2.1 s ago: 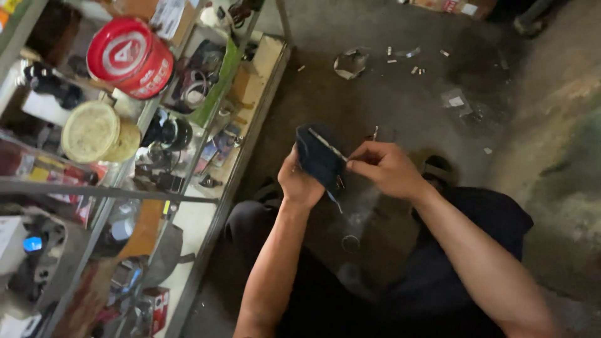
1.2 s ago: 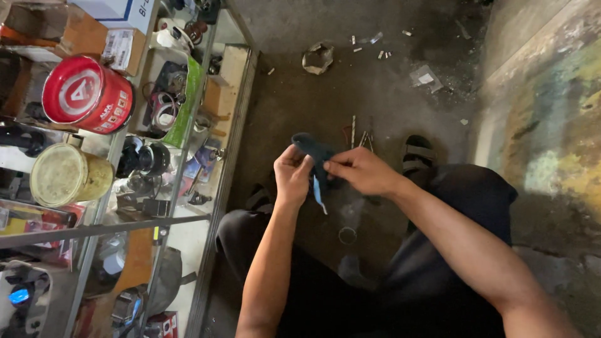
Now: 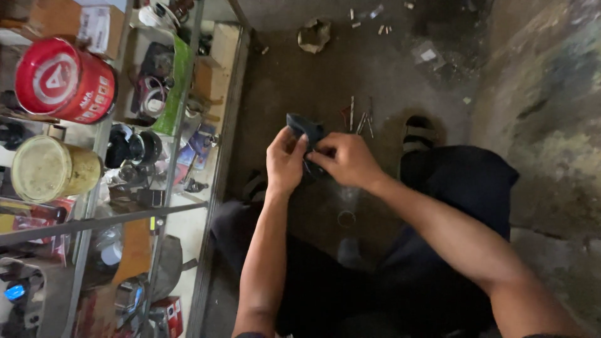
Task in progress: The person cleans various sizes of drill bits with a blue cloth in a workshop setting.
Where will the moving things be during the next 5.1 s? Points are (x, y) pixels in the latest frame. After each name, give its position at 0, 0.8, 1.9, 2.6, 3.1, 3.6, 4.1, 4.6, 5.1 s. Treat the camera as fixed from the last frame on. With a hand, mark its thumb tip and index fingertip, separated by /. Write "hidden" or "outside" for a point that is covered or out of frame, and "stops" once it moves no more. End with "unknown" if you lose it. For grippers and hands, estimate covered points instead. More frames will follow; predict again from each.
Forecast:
dark blue cloth: (306, 131) (298, 136) (292, 135) (298, 138) (293, 137) (291, 138) (301, 134) (329, 158) (337, 158)
large silver twist drill bit: (300, 152) (306, 146) (306, 139) (303, 132) (310, 144) (308, 145) (299, 129) (332, 165) (333, 153)
left hand: (305, 138)/(303, 126) (283, 133)/(283, 133) (285, 131)/(282, 125) (301, 144)/(293, 123) (287, 135)/(286, 126) (278, 136)/(276, 130) (297, 135)/(303, 129) (326, 153)/(333, 151) (325, 154)/(330, 150)
right hand: (310, 160)/(315, 152) (311, 158)/(315, 151) (313, 152)/(318, 146) (316, 151)/(316, 142) (312, 156)/(317, 147) (312, 161)/(316, 153) (308, 156)/(311, 151) (324, 134)/(322, 135) (331, 128)/(327, 129)

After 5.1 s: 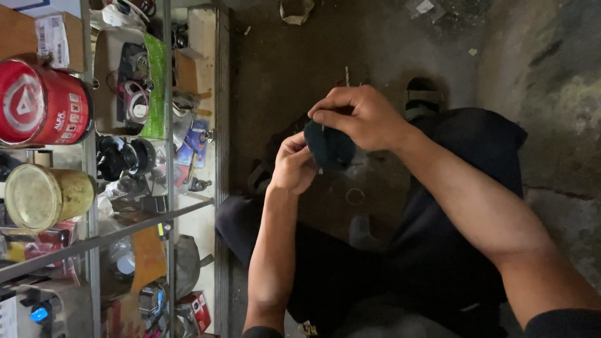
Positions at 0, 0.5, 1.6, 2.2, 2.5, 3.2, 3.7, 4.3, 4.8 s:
dark blue cloth: (330, 146) (329, 160) (310, 143) (317, 158) (312, 150) (303, 149) (285, 136) (296, 143) (305, 144)
large silver twist drill bit: (323, 143) (314, 135) (324, 133) (320, 134) (318, 135) (319, 128) (303, 119) (295, 123) (293, 129)
left hand: (316, 144)/(321, 139) (309, 142)/(322, 135) (299, 143)/(306, 130) (299, 142)/(304, 130) (297, 144)/(301, 132) (286, 135)/(292, 126) (263, 138)/(272, 121) (281, 131)/(291, 120) (296, 132)/(300, 122)
right hand: (316, 118)/(313, 118) (321, 128)/(322, 120) (323, 140)/(325, 132) (325, 140)/(325, 134) (325, 140)/(327, 128) (330, 136)/(325, 123) (323, 125)/(321, 121) (313, 132)/(311, 127) (313, 138)/(313, 130)

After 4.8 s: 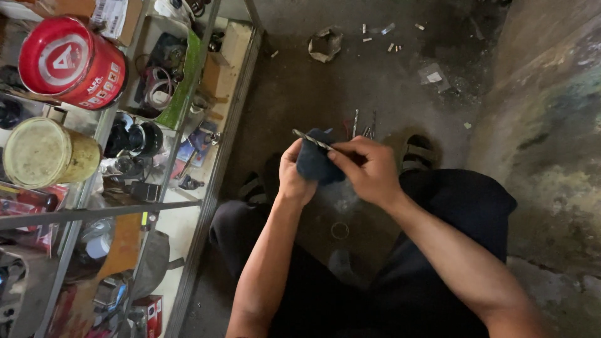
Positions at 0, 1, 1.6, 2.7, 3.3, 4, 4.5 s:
dark blue cloth: (317, 160) (305, 163) (309, 163) (302, 161) (312, 160) (307, 161) (293, 153)
large silver twist drill bit: (316, 142) (309, 156) (321, 151) (310, 154) (317, 159) (312, 164) (313, 150)
left hand: (312, 146)/(318, 138) (284, 149)/(300, 141) (294, 144)/(296, 139) (289, 141)/(294, 139) (294, 142)/(296, 134) (289, 144)/(288, 140) (285, 140)/(282, 128)
right hand: (332, 154)/(333, 146) (324, 170)/(325, 162) (334, 166)/(334, 154) (330, 172)/(325, 173) (333, 178)/(327, 174) (320, 192)/(327, 183) (320, 175)/(325, 168)

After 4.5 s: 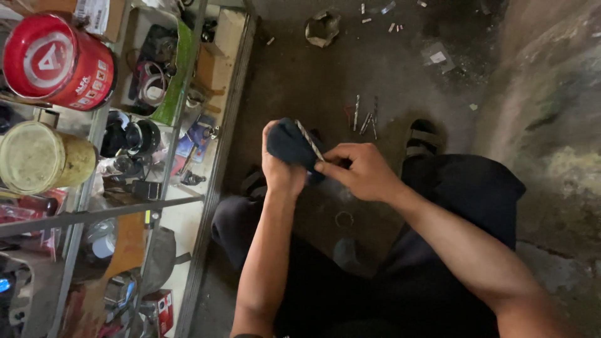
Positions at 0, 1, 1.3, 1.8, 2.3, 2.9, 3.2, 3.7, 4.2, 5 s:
dark blue cloth: (291, 146) (301, 139) (299, 139) (301, 141) (315, 145) (306, 146) (316, 147) (326, 158) (341, 158) (343, 166)
large silver twist drill bit: (311, 142) (317, 148) (315, 145) (309, 135) (314, 134) (305, 133) (312, 131) (321, 121) (343, 125) (346, 128)
left hand: (281, 133)/(278, 121) (287, 132)/(294, 121) (286, 131)/(291, 122) (289, 132)/(289, 125) (311, 140)/(311, 128) (302, 137)/(308, 132) (311, 142)/(311, 130) (325, 146)/(329, 140) (326, 149)/(344, 153) (337, 148)/(345, 142)
right hand: (319, 167)/(324, 160) (322, 164)/(330, 152) (322, 162)/(329, 154) (327, 154)/(331, 149) (328, 151)/(335, 141) (329, 155)/(326, 150) (332, 156)/(333, 149) (334, 157)/(340, 148) (352, 124)/(343, 117) (339, 135)/(346, 135)

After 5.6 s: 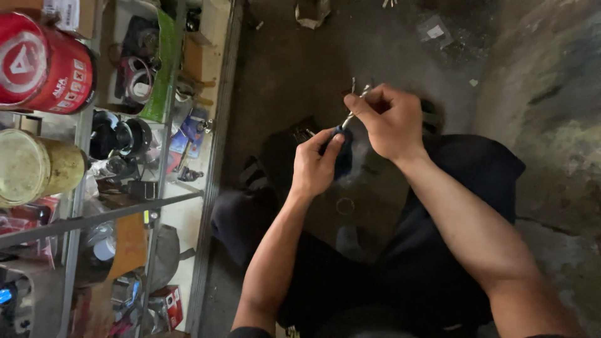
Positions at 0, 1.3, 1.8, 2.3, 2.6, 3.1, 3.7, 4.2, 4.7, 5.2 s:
dark blue cloth: (341, 152) (335, 147) (331, 154) (331, 159) (330, 156) (346, 164) (322, 124) (322, 134) (314, 130) (312, 134)
large silver twist drill bit: (353, 110) (350, 110) (346, 115) (345, 115) (343, 117) (346, 126) (297, 115) (299, 117) (297, 123) (298, 125)
left hand: (342, 138)/(345, 132) (331, 137)/(331, 124) (324, 142)/(324, 135) (318, 145)/(321, 135) (318, 141)/(320, 136) (325, 137)/(331, 132) (315, 133)/(304, 127) (316, 134)/(302, 129) (301, 130)/(286, 128) (304, 136)/(284, 135)
right hand: (350, 98)/(362, 110) (354, 98)/(356, 109) (363, 83)/(356, 99) (356, 89)/(351, 105) (355, 91)/(352, 106) (358, 86)/(353, 108) (329, 128)/(330, 119) (331, 134)/(328, 134) (328, 140)/(329, 133) (324, 142)/(317, 147)

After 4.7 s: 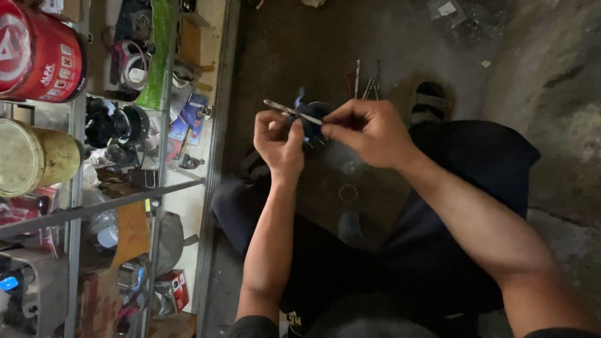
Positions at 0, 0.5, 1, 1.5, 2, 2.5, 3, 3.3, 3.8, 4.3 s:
dark blue cloth: (313, 120) (311, 124) (306, 123) (319, 125) (309, 128) (317, 126) (311, 128) (308, 127) (306, 127) (300, 122)
large silver twist drill bit: (294, 113) (296, 115) (291, 122) (299, 123) (297, 126) (303, 127) (302, 132) (303, 134) (307, 132) (310, 129)
left hand: (299, 120)/(284, 118) (302, 126)/(281, 126) (287, 126)/(269, 125) (295, 125)/(277, 131) (293, 128)/(278, 132) (295, 127)/(281, 132) (290, 126)/(277, 127) (283, 123)/(270, 127) (282, 121)/(264, 117) (273, 111)/(274, 110)
right hand: (326, 130)/(328, 123) (322, 133)/(316, 137) (315, 145)/(315, 132) (321, 136)/(317, 145) (317, 150)/(313, 153) (318, 155)/(318, 149) (315, 158)/(318, 149) (313, 161)/(324, 150) (318, 156)/(323, 146) (318, 147)/(326, 137)

